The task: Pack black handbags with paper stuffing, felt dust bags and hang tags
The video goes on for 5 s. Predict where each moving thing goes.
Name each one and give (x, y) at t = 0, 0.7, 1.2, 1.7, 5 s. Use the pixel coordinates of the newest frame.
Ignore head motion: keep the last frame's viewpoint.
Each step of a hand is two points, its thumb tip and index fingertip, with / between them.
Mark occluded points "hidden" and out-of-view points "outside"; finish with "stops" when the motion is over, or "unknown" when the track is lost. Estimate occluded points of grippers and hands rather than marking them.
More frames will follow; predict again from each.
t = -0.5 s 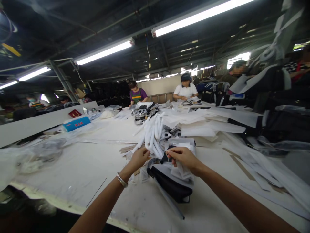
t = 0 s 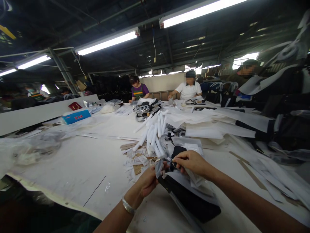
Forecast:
black handbag wrapped in white paper: (190, 188) (193, 189) (196, 189) (187, 175) (180, 162)
left hand: (166, 166)/(166, 164) (174, 166)/(172, 161) (174, 167)/(171, 161) (166, 161)/(163, 159) unknown
right hand: (173, 159)/(176, 167) (173, 164)/(174, 171) (177, 167)/(179, 171) (177, 167)/(173, 171) (148, 199)/(132, 179)

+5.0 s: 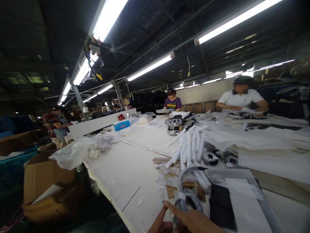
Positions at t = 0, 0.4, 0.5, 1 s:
black handbag wrapped in white paper: (232, 204) (235, 212) (235, 214) (234, 217)
right hand: outside/(165, 201) (178, 222)/(176, 194) (178, 218)/(176, 196) (181, 220)/(173, 214)

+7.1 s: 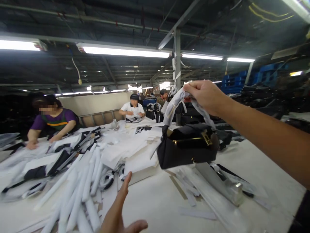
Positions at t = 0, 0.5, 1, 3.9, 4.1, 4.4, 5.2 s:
black handbag with gold clasp: (188, 148) outside outside outside stops
white tissue paper sheet: hidden hidden hidden hidden (163, 214) outside (172, 174)
left hand: (147, 220)/(129, 175) outside outside unknown
right hand: (182, 87)/(184, 96) (127, 149)/(128, 155) outside unknown

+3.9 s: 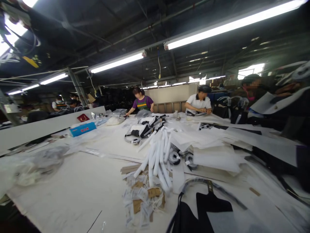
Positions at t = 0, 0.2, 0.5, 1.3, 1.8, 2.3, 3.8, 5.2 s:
white tissue paper sheet: hidden outside outside (309, 206) (251, 213) outside outside outside

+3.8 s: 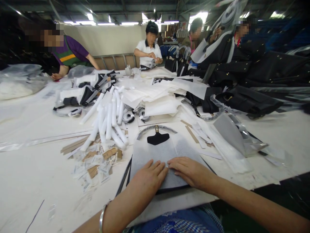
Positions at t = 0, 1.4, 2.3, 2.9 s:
left hand: (161, 176)/(169, 169) (153, 185)/(166, 174) (158, 191)/(165, 173) (147, 172)/(155, 168)
right hand: (176, 172)/(168, 168) (182, 179)/(166, 171) (176, 177)/(166, 163) (178, 167)/(172, 157)

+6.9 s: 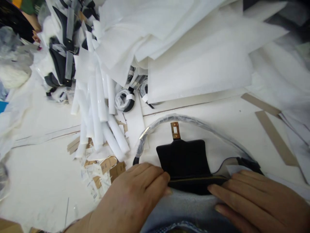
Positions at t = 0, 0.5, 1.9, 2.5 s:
black handbag with gold clasp: (191, 197) (191, 205) (192, 222) outside
white tissue paper sheet: (191, 208) (193, 213) outside outside
left hand: (167, 188)/(170, 177) (168, 196)/(168, 180) outside/(194, 215) outside/(194, 218)
right hand: (225, 206)/(209, 193) (230, 192)/(212, 177) (215, 228)/(200, 197) (186, 193)/(171, 169)

